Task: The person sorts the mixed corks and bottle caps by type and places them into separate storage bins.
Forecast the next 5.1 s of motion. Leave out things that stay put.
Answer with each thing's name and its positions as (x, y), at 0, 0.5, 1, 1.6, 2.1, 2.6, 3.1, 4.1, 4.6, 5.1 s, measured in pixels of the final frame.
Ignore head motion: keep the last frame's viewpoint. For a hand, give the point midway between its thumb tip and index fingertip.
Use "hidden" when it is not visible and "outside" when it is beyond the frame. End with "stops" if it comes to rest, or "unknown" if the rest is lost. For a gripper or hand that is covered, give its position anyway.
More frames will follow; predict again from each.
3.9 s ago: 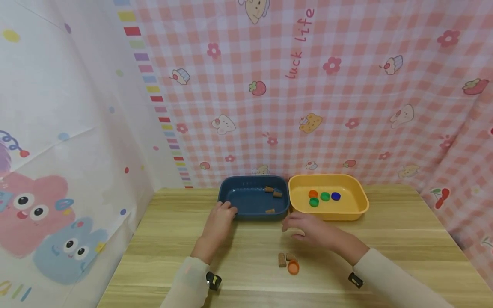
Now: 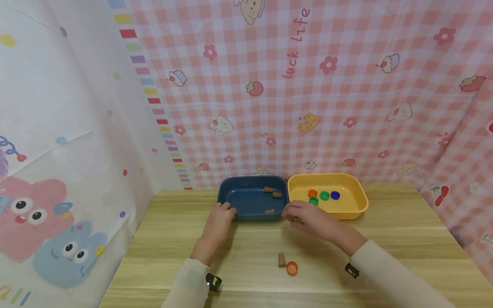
brown cork: (290, 218) (285, 204) (279, 197) (271, 195) (268, 199) (268, 201) stops
right hand: (283, 219) (279, 206) (274, 199) (265, 196) (265, 200) (262, 199) (262, 199) (274, 215) (282, 234) (282, 259)

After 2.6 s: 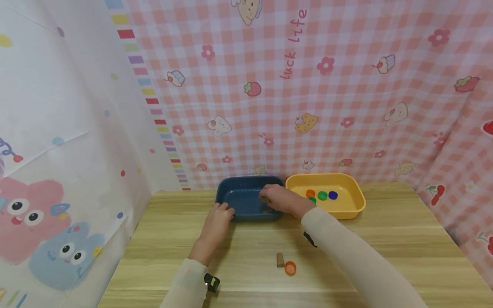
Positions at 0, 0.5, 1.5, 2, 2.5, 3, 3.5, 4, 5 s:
orange bottle cap: (290, 269) (290, 269) (290, 269) (290, 269) (290, 269) (291, 268) (293, 265) (294, 266) (303, 240)
right hand: (260, 199) (260, 199) (272, 215) (280, 234) (281, 258) (284, 265) (289, 262) (288, 261) (296, 238)

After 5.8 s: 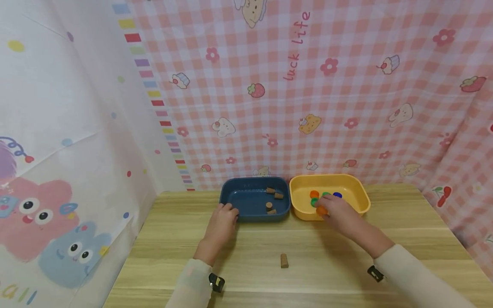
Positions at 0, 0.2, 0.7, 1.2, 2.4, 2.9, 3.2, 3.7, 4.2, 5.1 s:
orange bottle cap: (321, 210) (325, 204) (327, 197) (327, 198) (326, 206) stops
right hand: (314, 210) (317, 204) (320, 198) (320, 198) (317, 198) (313, 197) (311, 204) (295, 221) (275, 252) (277, 258)

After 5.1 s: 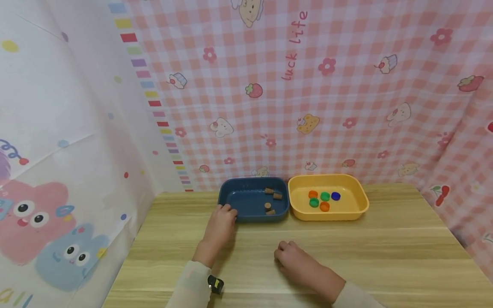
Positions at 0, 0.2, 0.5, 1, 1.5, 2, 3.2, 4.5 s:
brown cork: hidden hidden hidden hidden (286, 240) (286, 219) (274, 197) (271, 202)
right hand: (276, 259) (277, 258) (277, 259) (279, 256) (281, 236) (279, 219) (270, 197) (269, 196)

